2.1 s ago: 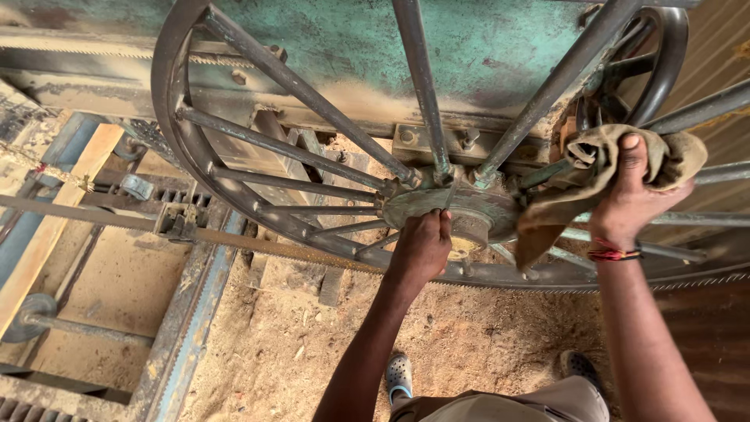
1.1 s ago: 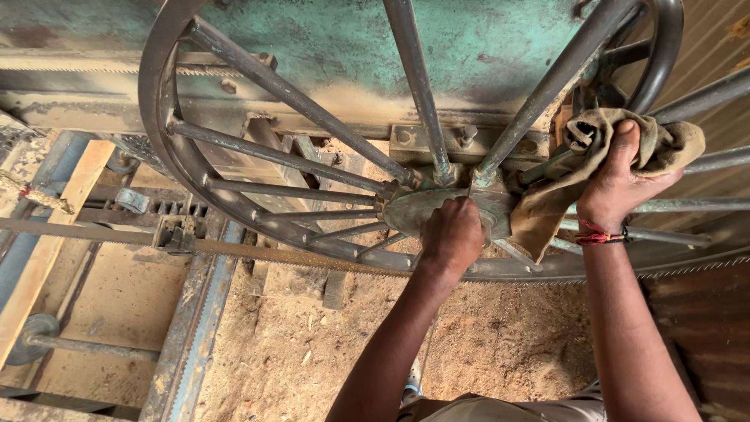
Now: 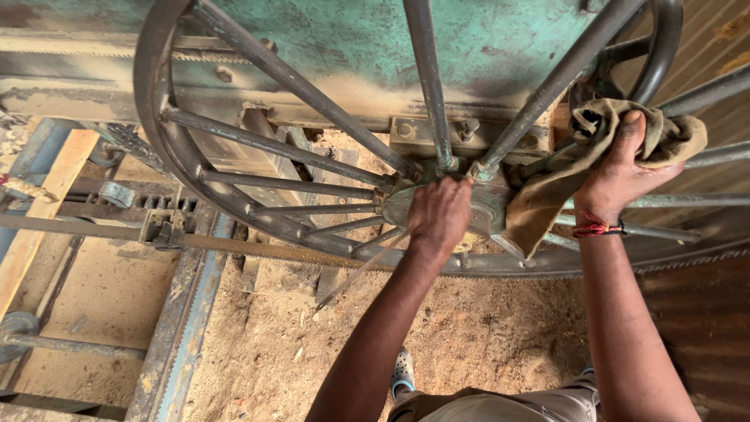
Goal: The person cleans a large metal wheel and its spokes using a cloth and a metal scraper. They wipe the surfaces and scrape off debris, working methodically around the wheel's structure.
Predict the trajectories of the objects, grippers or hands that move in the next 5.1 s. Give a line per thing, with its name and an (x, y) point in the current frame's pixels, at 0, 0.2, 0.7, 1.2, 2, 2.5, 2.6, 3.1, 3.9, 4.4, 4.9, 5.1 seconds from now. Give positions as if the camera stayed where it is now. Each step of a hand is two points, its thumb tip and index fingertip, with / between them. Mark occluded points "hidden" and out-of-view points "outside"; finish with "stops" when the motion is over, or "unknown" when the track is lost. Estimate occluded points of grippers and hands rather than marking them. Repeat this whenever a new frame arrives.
tan cloth rag: (600, 147) (601, 147) (597, 149) (595, 149) (590, 152) (603, 146) (593, 152) (579, 118) (522, 136) (547, 27) outside outside
steel ruler scraper: (384, 252) (389, 246) (391, 262) (460, 180) (452, 185) (404, 279) (414, 290) (429, 258) (426, 251) (435, 255) stops
left hand: (460, 194)/(455, 192) (478, 207)/(477, 201) (454, 186)/(448, 192) (462, 196)/(459, 192) (458, 200)/(453, 205) (456, 182)/(453, 201) (454, 186)/(448, 177) (466, 175)/(453, 181) (463, 163)/(451, 176) (469, 170)/(462, 182) (476, 177)/(463, 181) (478, 168)/(468, 181)
right hand: (637, 121)/(673, 129) (638, 121)/(675, 127) (628, 117)/(649, 117) (624, 117)/(650, 120) (622, 125)/(647, 129) (626, 123)/(642, 108) (603, 137)/(614, 131) (583, 80)/(595, 41) (528, 177)/(554, 156) (570, 28)/(576, 20) outside outside

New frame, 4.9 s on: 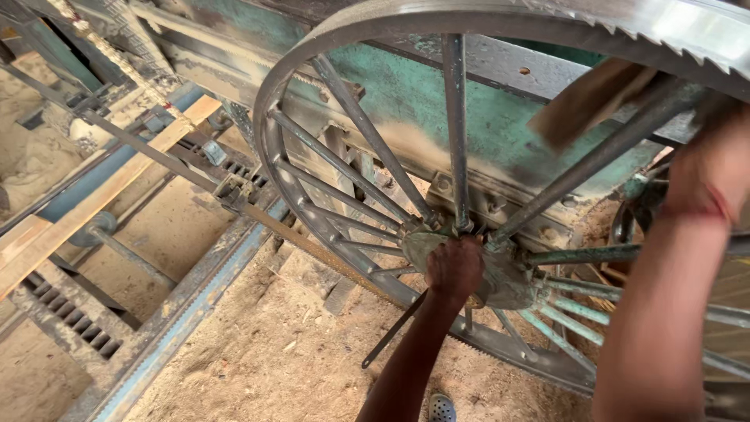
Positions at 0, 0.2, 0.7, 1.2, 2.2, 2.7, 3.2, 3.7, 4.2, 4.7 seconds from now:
tan cloth rag: (598, 96) (621, 90) (611, 74) stops
steel ruler scraper: (415, 305) (415, 305) (414, 307) (407, 322) (402, 329) (381, 302) (382, 293) (385, 292) (387, 298) (376, 274)
left hand: (476, 252)/(465, 251) (478, 244)/(467, 253) (476, 246)/(460, 239) (469, 249)/(463, 257) (446, 239)/(438, 225) (437, 239)/(427, 236) (442, 234)/(434, 230) (444, 234)/(436, 234) (452, 237)/(440, 233) (444, 244)/(429, 240)
right hand: (699, 98)/(709, 75) (611, 94)/(632, 58) (637, 138)/(651, 94) (585, 171)/(557, 160) (579, 174)/(558, 171) (576, 175)/(557, 175) (576, 178)/(557, 173) (578, 182)/(557, 174) (575, 177)/(556, 172) (581, 173)/(560, 172)

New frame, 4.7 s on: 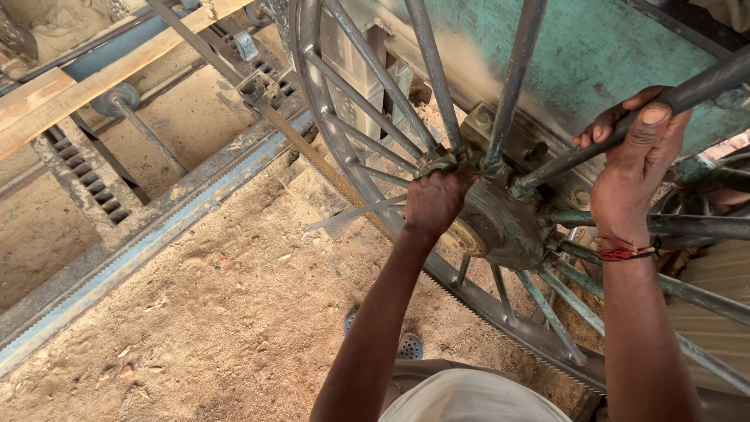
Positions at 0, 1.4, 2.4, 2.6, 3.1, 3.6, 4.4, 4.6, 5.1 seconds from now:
steel ruler scraper: (384, 204) (386, 205) (443, 285) (454, 286) (447, 290) (450, 295) (454, 304) stops
left hand: (462, 189)/(447, 183) (467, 193)/(458, 180) (496, 189)/(494, 190) (498, 194)/(493, 193) (498, 192)/(491, 188) (490, 195)/(490, 196) (500, 192)/(495, 188) (497, 199)/(492, 187) (497, 193)/(489, 191)

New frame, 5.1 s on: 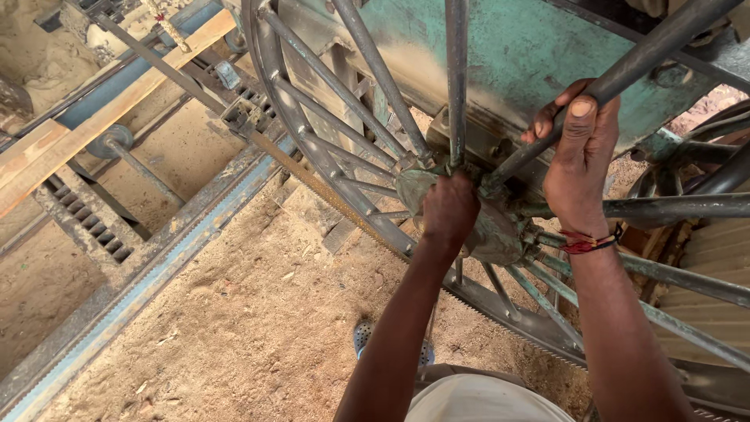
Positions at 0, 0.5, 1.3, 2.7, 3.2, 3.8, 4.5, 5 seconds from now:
steel ruler scraper: (435, 307) (412, 287) (376, 256) (356, 225) (362, 220) (355, 228) (352, 235) (363, 227)
left hand: (467, 191)/(460, 190) (469, 186)/(462, 183) (439, 208)/(440, 174) (423, 174)/(418, 171) (426, 164)/(421, 168) (412, 172)/(410, 174) (408, 175)/(409, 165) (427, 177)/(424, 169)
right hand: (583, 112)/(561, 111) (585, 110)/(564, 111) (585, 111)/(566, 105) (575, 120)/(561, 128) (581, 126)/(565, 130) stops

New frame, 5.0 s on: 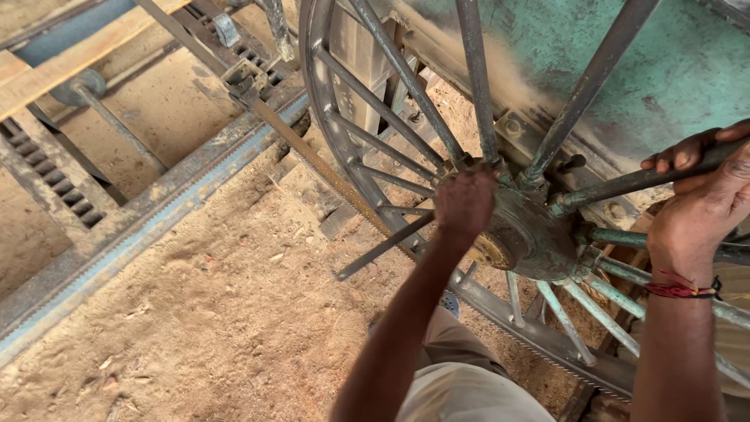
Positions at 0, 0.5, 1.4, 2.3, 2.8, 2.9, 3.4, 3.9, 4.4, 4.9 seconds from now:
steel ruler scraper: (410, 230) (411, 233) (411, 239) (508, 235) (552, 283) (556, 282) (540, 284) (557, 279) (547, 276) (563, 276)
left hand: (490, 185)/(484, 176) (494, 176)/(480, 182) (490, 180)/(479, 185) (511, 177)/(492, 194) (494, 187)/(490, 164) (496, 184)/(496, 160) (499, 179)/(497, 160) stops
right hand: (738, 161)/(696, 161) (736, 166)/(695, 164) (721, 169)/(690, 169) (516, 229)/(517, 226) (524, 226)/(521, 221) (524, 223)/(520, 214) (518, 214)/(516, 200) (527, 221)/(519, 216) (526, 222)/(524, 214) (529, 209)/(526, 203)

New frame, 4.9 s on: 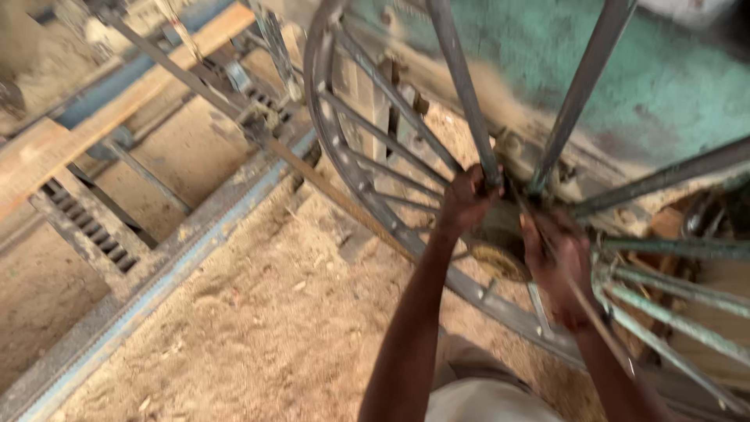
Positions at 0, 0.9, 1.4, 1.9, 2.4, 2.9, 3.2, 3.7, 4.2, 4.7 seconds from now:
steel ruler scraper: (566, 279) (533, 276) (508, 314) (528, 297) (494, 313) (457, 300) (460, 298) (473, 303) stops
left hand: (503, 188)/(500, 170) (503, 193)/(496, 173) (477, 209)/(475, 194) (480, 214)/(483, 185) (471, 210)/(468, 190) stops
right hand: (527, 216)/(524, 210) (527, 216)/(517, 221) (507, 253)/(497, 256) (517, 255)/(521, 253) (496, 256)/(501, 247) (471, 255)/(465, 233) (471, 260)/(464, 231) (483, 260)/(471, 231) (478, 256)/(471, 226) (480, 251)/(470, 226)

